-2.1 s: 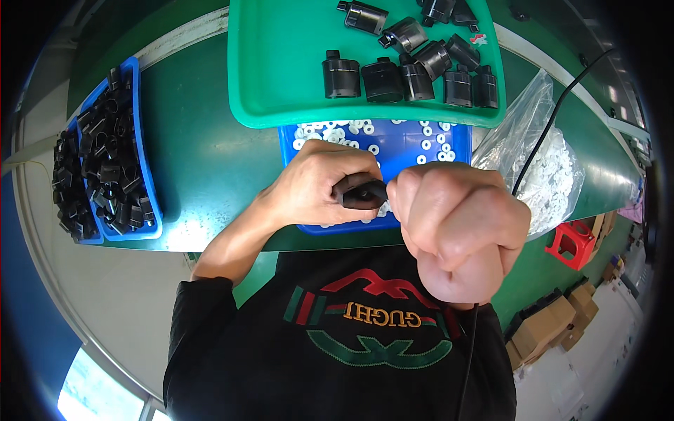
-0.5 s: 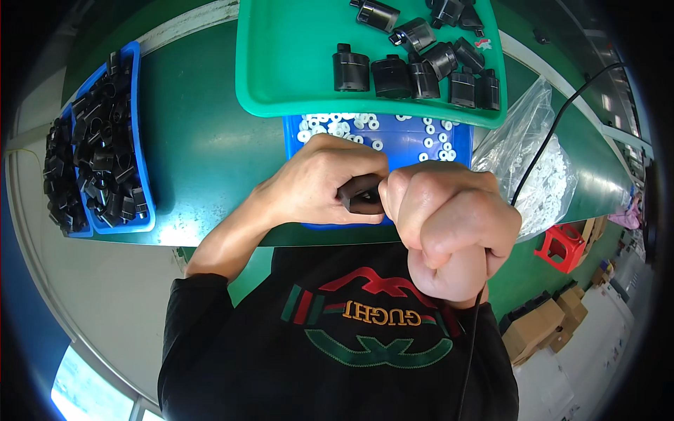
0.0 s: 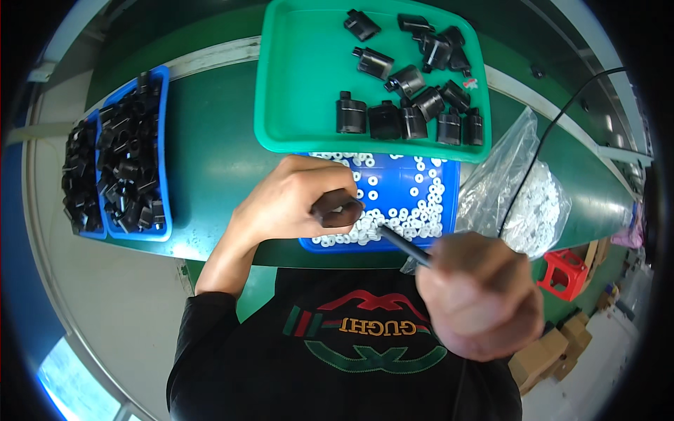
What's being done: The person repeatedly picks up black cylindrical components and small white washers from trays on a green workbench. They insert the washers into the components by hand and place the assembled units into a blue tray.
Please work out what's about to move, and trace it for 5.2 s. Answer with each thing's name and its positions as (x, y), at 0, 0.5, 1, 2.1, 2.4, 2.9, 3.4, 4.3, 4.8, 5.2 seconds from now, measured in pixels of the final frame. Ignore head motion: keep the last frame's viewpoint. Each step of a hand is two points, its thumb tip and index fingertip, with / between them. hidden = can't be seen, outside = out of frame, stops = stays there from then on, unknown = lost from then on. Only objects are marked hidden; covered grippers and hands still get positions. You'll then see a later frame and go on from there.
black plastic component: (337, 209) (354, 198) outside outside stops
black plastic component: (361, 25) (361, 25) (361, 25) (331, 75) (341, 140) (363, 193) (374, 202) (364, 214) (363, 216) (360, 212)
black rod tool: (406, 247) (361, 204) (422, 214) hidden hidden (426, 217) (419, 227) (385, 212) (375, 215) (356, 218)
left hand: (349, 216)/(339, 200) (353, 214)/(334, 184) outside (325, 99)/(335, 63) (336, 156)/(350, 121) (364, 207)/(384, 169) (362, 217)/(380, 174) (378, 237)/(390, 210) (381, 236)/(390, 212) (386, 234)/(387, 215)
right hand: (434, 328)/(455, 328) (366, 213)/(369, 196) (355, 213)/(367, 208) (368, 211)/(372, 205) (374, 212)/(375, 207) (368, 217)/(385, 185) (367, 230)/(385, 191) (398, 260)/(434, 282) (391, 252)/(416, 280) (373, 234)/(401, 256)

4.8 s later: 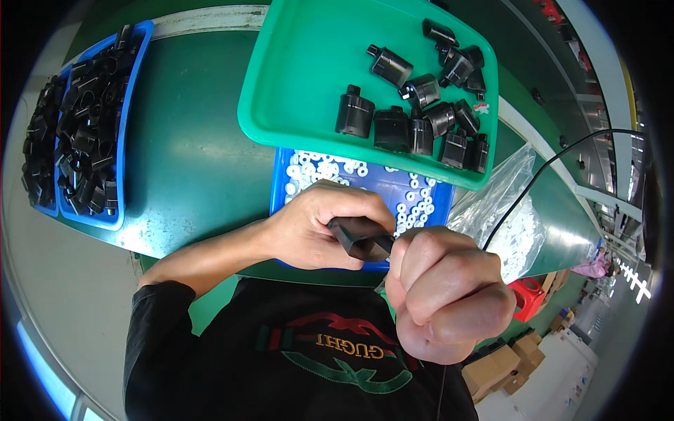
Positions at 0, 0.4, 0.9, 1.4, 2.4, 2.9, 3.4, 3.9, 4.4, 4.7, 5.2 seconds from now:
black plastic component: (360, 238) (355, 231) (321, 227) (349, 372) (529, 275) (456, 234) outside outside outside stops
black plastic component: (391, 66) (391, 66) (391, 66) (391, 66) (391, 66) (391, 66) (391, 66) (391, 66) (383, 72) (367, 64) (264, 114)
black rod tool: (385, 244) (361, 244) (445, 328) (441, 276) (437, 244) (440, 245) (433, 241) (434, 243) (432, 241) (434, 241) (440, 238)
small white washer: hidden hidden hidden (316, 297) (336, 206) (345, 165) hidden hidden hidden hidden hidden
left hand: (371, 258)/(387, 234) (375, 256)/(380, 235) (328, 233)/(354, 208) (350, 366)/(346, 246) (426, 271)/(438, 176) (371, 227)/(357, 132) outside outside (369, 88)/(391, 60) (354, 78)/(377, 47) (279, 121)/(268, 85)
right hand: (395, 286)/(432, 326) (381, 267)/(410, 294) (504, 394)/(488, 391) (379, 233)/(376, 225) (371, 228)/(379, 227) (377, 226)/(383, 227) (375, 219)/(381, 220) (381, 222)/(384, 215) (386, 223)/(382, 218) (389, 220)/(384, 213) (393, 215)/(390, 202)

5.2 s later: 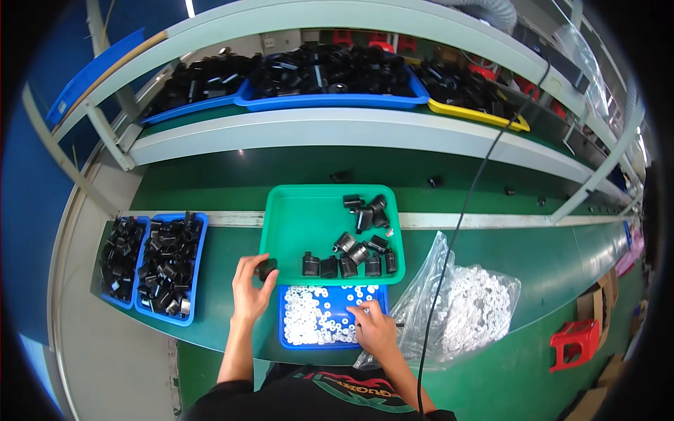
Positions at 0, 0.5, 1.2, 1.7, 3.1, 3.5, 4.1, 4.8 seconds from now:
black plastic component: (265, 268) (233, 300) (246, 309) (275, 311) (340, 302) (336, 301) (316, 314) (316, 327)
black rod tool: (398, 324) hidden hidden hidden (366, 324) (360, 327) (359, 303) hidden
small white washer: hidden hidden hidden hidden hidden (337, 311) (320, 325) hidden
left hand: (275, 273)/(267, 256) (240, 297)/(235, 288) (264, 310)/(254, 297) (285, 322)/(278, 303) (329, 331)/(331, 298) (300, 318)/(303, 307) (327, 343)/(331, 311) (328, 351)/(321, 328)
right hand: (360, 319)/(351, 310) (357, 321)/(348, 313) (376, 313)/(366, 305) (349, 320)/(346, 309) (336, 333)/(346, 297) (337, 328)/(338, 294) (357, 334)/(347, 321) (338, 337)/(342, 339)

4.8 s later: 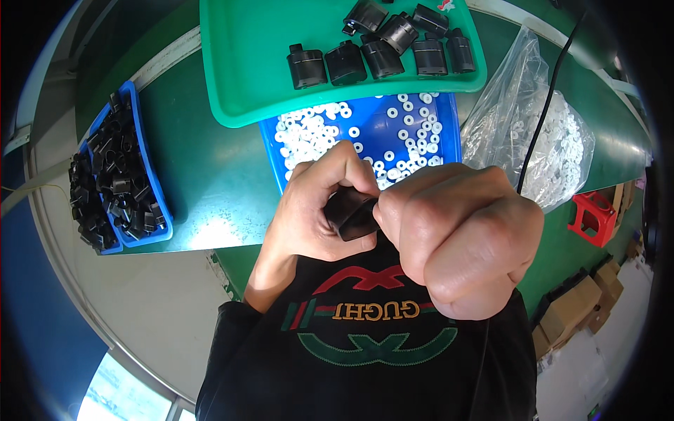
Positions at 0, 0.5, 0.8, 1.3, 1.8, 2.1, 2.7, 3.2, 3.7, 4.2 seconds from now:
black plastic component: (351, 214) (354, 219) (346, 218) (290, 186) outside (177, 11) outside outside hidden hidden
black plastic component: (306, 67) (306, 67) (306, 67) (306, 67) (306, 67) (306, 67) (306, 64) (300, 95) (357, 165) (371, 184)
black rod tool: hidden hidden hidden hidden (467, 186) (468, 186) (467, 178) (459, 184) (446, 194) (457, 226)
small white washer: hidden hidden hidden hidden hidden hidden hidden hidden (408, 170) (370, 177)
left hand: (373, 230)/(356, 192) (381, 235)/(363, 197) (383, 223)/(358, 191) (318, 190)/(295, 155) outside (193, 13)/(173, 4) (310, 77)/(289, 39) (303, 116)/(298, 74) (341, 186)/(350, 148) (348, 204)/(360, 162)
right hand: (416, 272)/(428, 287) (403, 285)/(430, 296) (393, 280)/(422, 298) (409, 172)/(407, 161) (391, 173)/(401, 162) (390, 171)/(400, 165) (402, 164)/(401, 155) (405, 159)/(396, 152) (410, 171)/(405, 160) (388, 209)/(397, 172)

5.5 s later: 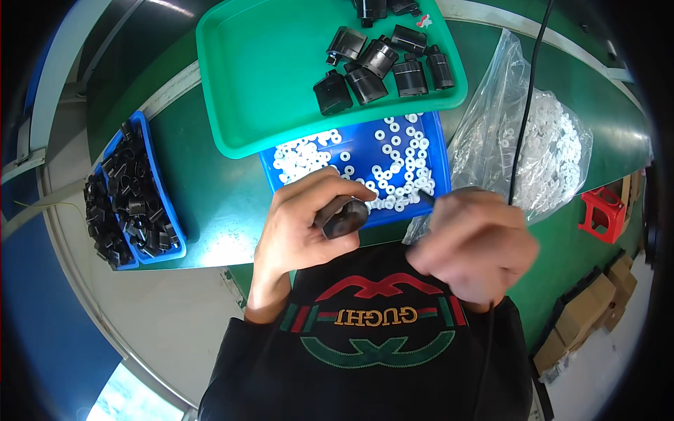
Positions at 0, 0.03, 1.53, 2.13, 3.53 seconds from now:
black plastic component: (343, 217) (343, 218) (331, 219) (297, 241) (332, 220)
black rod tool: (428, 199) (428, 209) (388, 239) (411, 225) hidden
left hand: (351, 233)/(365, 195) (351, 230)/(364, 197) (356, 227)/(350, 204) (332, 228)/(317, 221) (354, 233)/(347, 210)
right hand: (416, 254)/(407, 246) (430, 266)/(426, 266) (466, 332)/(484, 333) (397, 208)/(390, 205) (384, 282)/(409, 298)

